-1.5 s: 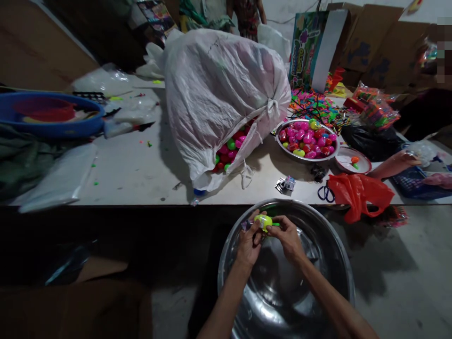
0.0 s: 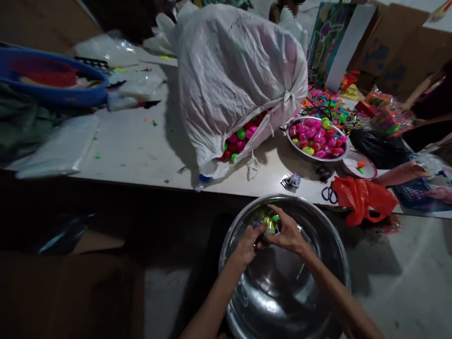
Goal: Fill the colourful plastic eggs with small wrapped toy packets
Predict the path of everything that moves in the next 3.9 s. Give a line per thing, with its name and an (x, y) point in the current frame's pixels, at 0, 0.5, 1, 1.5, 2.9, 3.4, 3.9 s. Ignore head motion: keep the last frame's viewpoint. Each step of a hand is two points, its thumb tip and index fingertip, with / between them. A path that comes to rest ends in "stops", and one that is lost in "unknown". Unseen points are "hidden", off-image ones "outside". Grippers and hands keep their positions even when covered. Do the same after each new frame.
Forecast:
bunch of small printed plastic packets: (256, 226) (243, 219) (230, 219) (243, 213) (252, 218) (254, 221) (262, 229)
yellow plastic egg: (269, 224) (277, 254) stops
pink plastic egg: hidden hidden hidden (267, 210) (271, 219) (267, 220) (274, 230)
left hand: (269, 225)/(267, 228) (251, 216)/(250, 216) (239, 214)/(238, 216) (257, 212)/(253, 212) (265, 216)/(265, 214) (267, 221)/(264, 227) (274, 231)/(269, 230)
right hand: (268, 235)/(268, 205) (243, 162)/(243, 159) (240, 149)/(245, 145) (264, 212)/(263, 211) (272, 225)/(271, 215) (267, 231)/(270, 214) (273, 240)/(272, 203)

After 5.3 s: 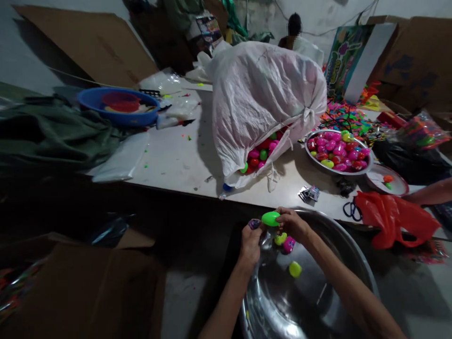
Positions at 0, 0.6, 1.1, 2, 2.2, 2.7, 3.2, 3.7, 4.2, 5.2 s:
bunch of small printed plastic packets: (255, 224) (263, 230) (268, 234) (278, 240) (276, 244) (278, 240) (278, 234) (275, 244) (250, 227) (264, 229)
green plastic egg: (270, 218) (289, 227) (290, 234) (296, 239) (292, 239) (295, 237) (290, 233) (287, 254) stops
left hand: (269, 223)/(264, 223) (275, 226)/(268, 236) unknown
right hand: (277, 221)/(277, 217) (295, 235)/(295, 225) (293, 242)/(293, 232) (300, 247)/(300, 241) (296, 254)/(300, 240) (295, 249)/(300, 235) (296, 243)/(300, 237) (286, 223)/(285, 214) (253, 163)/(252, 159) (298, 226)/(296, 221)

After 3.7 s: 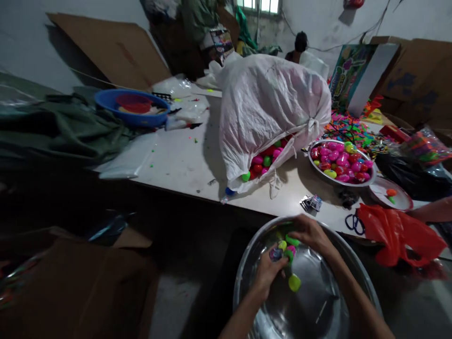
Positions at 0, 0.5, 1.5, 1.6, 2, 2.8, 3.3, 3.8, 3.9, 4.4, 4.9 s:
bunch of small printed plastic packets: (275, 254) (251, 235) (265, 238) (265, 238) (273, 240) (276, 241) (278, 249) (259, 236) (255, 236) (262, 229) (244, 236)
red plastic egg: hidden hidden (298, 235) (299, 235) (302, 235) (298, 239) (295, 248) (276, 254) (272, 255) stops
left hand: (291, 257)/(288, 250) (263, 236)/(262, 233) (279, 234)/(274, 240) (277, 231)/(274, 239) (276, 231)/(275, 240) (293, 241)/(288, 237) (294, 252)/(290, 248) (271, 236)/(269, 235) (270, 234)/(266, 233) (273, 232)/(269, 232) (256, 234)/(254, 236)
right hand: (287, 233)/(287, 223) (258, 170)/(256, 166) (300, 238)/(298, 231) (301, 237)/(299, 231) (302, 238)/(301, 232) (297, 249)/(299, 243) (294, 260)/(291, 246) (259, 167)/(257, 167) (257, 166)/(255, 164) (263, 199)/(263, 190) (242, 184)/(242, 177)

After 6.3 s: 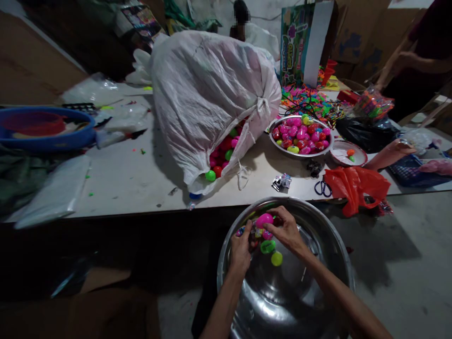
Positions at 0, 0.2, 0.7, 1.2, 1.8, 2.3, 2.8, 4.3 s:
bunch of small printed plastic packets: (242, 232) (244, 229) (246, 227) (247, 229) (254, 235) (226, 234) (218, 234) (248, 229)
pink plastic egg: (265, 220) (264, 225) (262, 223) (262, 223) (268, 230) (278, 237) stops
green plastic egg: (210, 175) (210, 175) (210, 175) (210, 175) (210, 175) (210, 175) (234, 210) (269, 225)
left hand: (254, 223)/(253, 227) (257, 225)/(255, 224) (259, 224)/(255, 228) (259, 225)/(256, 229) (268, 233)/(267, 234) (235, 231)/(237, 229) (233, 231)/(231, 233) (264, 226)/(262, 223)
right hand: (266, 225)/(266, 215) (266, 228)/(268, 221) (263, 233)/(269, 216) (264, 231)/(266, 215) (267, 241)/(264, 217) (220, 186)/(221, 182) (228, 207)/(230, 203) (273, 234)/(273, 222)

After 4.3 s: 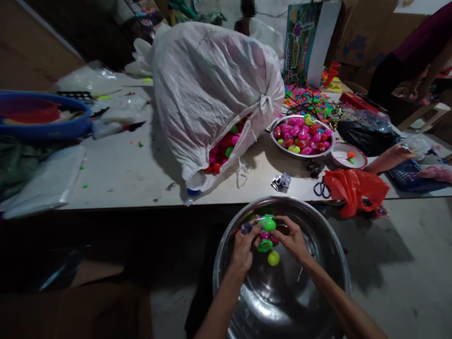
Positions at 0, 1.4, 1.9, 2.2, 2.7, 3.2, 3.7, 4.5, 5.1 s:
bunch of small printed plastic packets: (246, 228) (258, 231) (240, 230) (236, 229) (232, 227) (242, 228) (245, 226) (253, 227) (258, 239)
green plastic egg: (268, 224) (272, 232) (290, 222) stops
green plastic egg: (229, 152) (229, 152) (229, 152) (240, 174) (259, 211) (274, 216) (269, 222) (267, 224) (278, 233)
left hand: (263, 225)/(261, 222) (271, 232)/(267, 231) (249, 227)/(250, 223) unknown
right hand: (271, 233)/(272, 222) (273, 243)/(268, 221) (254, 193)/(251, 181) unknown

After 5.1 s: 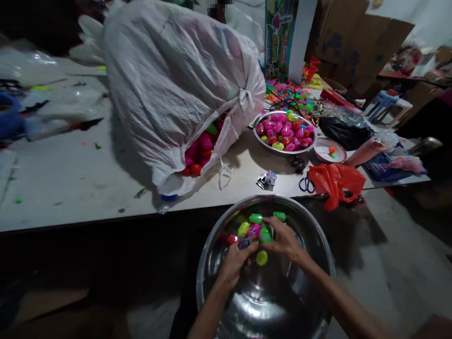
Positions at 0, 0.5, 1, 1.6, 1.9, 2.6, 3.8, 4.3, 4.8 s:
bunch of small printed plastic packets: (245, 243) (215, 239) (207, 236) (231, 234) (231, 234) (233, 233) (226, 246) (203, 247) (235, 237)
red plastic egg: hidden hidden (216, 189) (259, 216) (260, 223) (256, 225) (274, 242) stops
left hand: (257, 246)/(257, 243) (230, 236)/(227, 233) (220, 232)/(218, 229) (246, 230)/(242, 231) unknown
right hand: (262, 246)/(262, 222) (196, 171)/(196, 170) (211, 192)/(216, 186) (259, 220)/(260, 210) (262, 224)/(263, 216) (257, 232)/(261, 225) (250, 228)/(241, 213) (189, 181)/(195, 174) unknown

